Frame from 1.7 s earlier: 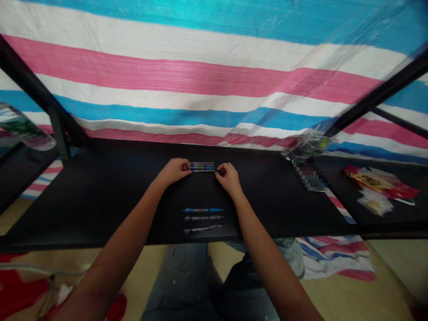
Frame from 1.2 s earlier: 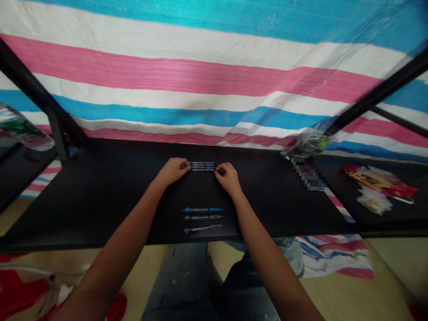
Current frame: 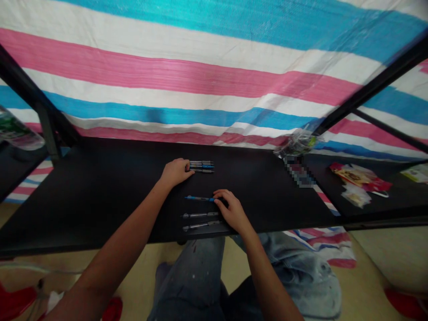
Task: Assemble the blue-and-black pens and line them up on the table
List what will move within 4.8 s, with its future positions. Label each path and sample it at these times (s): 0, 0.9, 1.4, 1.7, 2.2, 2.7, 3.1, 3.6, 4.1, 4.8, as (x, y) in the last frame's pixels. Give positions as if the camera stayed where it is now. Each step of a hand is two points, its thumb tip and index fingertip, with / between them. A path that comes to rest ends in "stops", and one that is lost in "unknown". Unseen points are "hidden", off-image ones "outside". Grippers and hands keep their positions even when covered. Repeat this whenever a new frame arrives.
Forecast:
blue pen: (201, 199) (206, 197) (208, 196) (207, 177) (203, 173) (203, 171) (203, 172) (204, 169) stops
left hand: (193, 172)/(187, 171) (194, 171)/(187, 171) (195, 164)/(186, 168) (204, 172)/(202, 169) (201, 172)/(201, 175) (200, 173)/(203, 170) (201, 172)/(203, 171) (201, 172)/(204, 167) (204, 175)/(202, 172) (196, 171)/(196, 171)
right hand: (216, 200)/(214, 200) (221, 197)/(219, 197) (223, 197)/(220, 197) (218, 175)/(216, 177) (212, 170)/(210, 170) (210, 172)/(211, 169) (211, 169)/(211, 171) (214, 169)/(213, 165) (220, 162)/(217, 164) (221, 162)/(215, 164)

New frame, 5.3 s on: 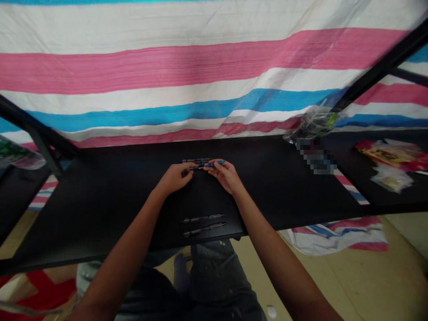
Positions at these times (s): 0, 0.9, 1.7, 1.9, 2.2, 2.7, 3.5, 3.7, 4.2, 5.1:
right hand: (214, 163)/(212, 163) (212, 166)/(209, 164) (211, 167)/(208, 165) (211, 167)/(208, 165) (210, 168)/(207, 165) (210, 168)/(207, 165) (210, 168)/(207, 166) (208, 169)/(205, 167) (212, 166)/(210, 163) (217, 161)/(216, 161)

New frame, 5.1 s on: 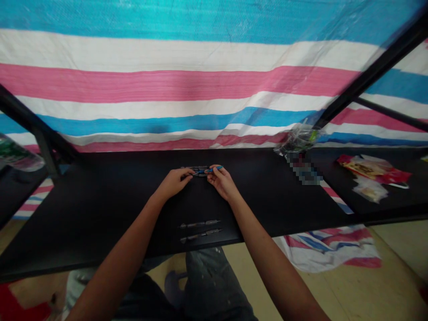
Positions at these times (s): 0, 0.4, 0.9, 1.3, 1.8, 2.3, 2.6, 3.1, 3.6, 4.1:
left hand: (192, 177)/(196, 175) (193, 180)/(195, 178) (192, 176)/(195, 178) (193, 177)/(196, 176) (194, 179)/(196, 177) (195, 179)/(198, 178) (196, 179)/(195, 179) (192, 177)/(194, 176) (192, 177)/(194, 175) (182, 169)/(187, 162)
right hand: (214, 168)/(213, 168) (212, 170)/(211, 168) (213, 170)/(211, 170) (212, 170)/(211, 169) (210, 172)/(208, 171) (206, 175)/(204, 172) (205, 176)/(202, 173) (212, 170)/(210, 168) (203, 177)/(203, 174) (203, 180)/(209, 178)

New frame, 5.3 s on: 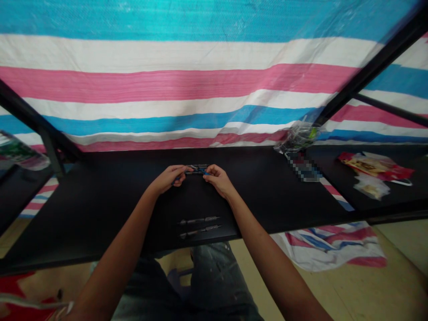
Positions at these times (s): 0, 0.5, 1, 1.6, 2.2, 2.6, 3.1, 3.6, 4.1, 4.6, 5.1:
blue pen: (194, 174) (196, 173) (197, 173) (197, 172) (195, 175) (194, 173) (192, 174) (192, 173) (191, 171) (187, 167) (185, 166)
left hand: (188, 168)/(193, 171) (188, 176)/(189, 171) (188, 174)/(189, 170) (190, 175)/(192, 171) (193, 178)/(196, 173) (191, 177)/(193, 172) (190, 176)/(192, 172) (191, 175)/(190, 173) (181, 158)/(188, 170) (172, 159)/(180, 166) (168, 157)/(177, 165)
right hand: (203, 177)/(208, 173) (208, 169)/(208, 171) (208, 170)/(209, 171) (204, 172)/(206, 170) (201, 172)/(203, 177) (203, 171)/(203, 174) (204, 169)/(202, 175) (203, 170)/(203, 178) (202, 172)/(202, 179) (208, 166)/(204, 173) (200, 174)/(202, 175)

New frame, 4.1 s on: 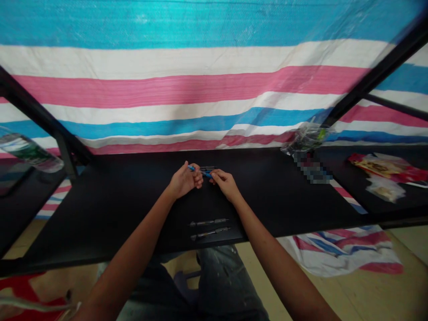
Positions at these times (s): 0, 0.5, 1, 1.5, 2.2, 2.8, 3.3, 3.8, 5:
blue pen: (200, 172) (196, 169) (194, 167) (193, 167) (194, 168) (192, 169) (193, 168) (195, 169) (203, 169)
left hand: (190, 160)/(198, 171) (182, 161)/(189, 168) (178, 159)/(186, 166) (175, 158)/(186, 167) (179, 159)/(186, 168) (176, 158)/(185, 169) (178, 159)/(186, 169) (181, 160)/(190, 168) (191, 166)/(195, 165)
right hand: (212, 173)/(211, 181) (217, 167)/(212, 174) (209, 176)/(211, 176) (208, 177)/(211, 178) (208, 177)/(210, 178) (208, 178)/(208, 179) (208, 178)/(210, 177) (210, 173)/(210, 176) (218, 169)/(218, 168)

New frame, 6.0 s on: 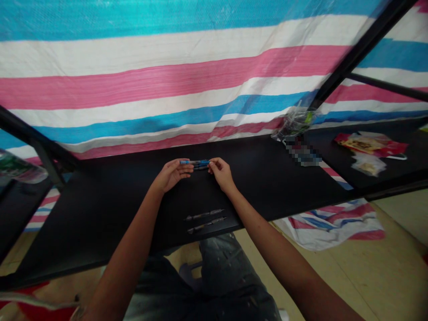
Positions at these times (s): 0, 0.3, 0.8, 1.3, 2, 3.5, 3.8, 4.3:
blue pen: (195, 162) (195, 164) (194, 168) (196, 172) stops
clear-and-black pen: (205, 214) (205, 214) (205, 214) (205, 214) (205, 214) (205, 214) (205, 214) (201, 193)
left hand: (181, 161)/(188, 160) (182, 164)/(186, 161) (182, 172)/(180, 168) (183, 176)/(181, 175) (186, 175)/(185, 162) (188, 176)/(187, 163) (189, 176)/(188, 163) (184, 164)/(186, 159)
right hand: (209, 162)/(209, 163) (209, 162)/(210, 163) (209, 167)/(208, 166) (210, 171)/(208, 169) (204, 174)/(204, 161) (212, 169)/(210, 164) (211, 214)/(208, 208) (210, 192)/(208, 193)

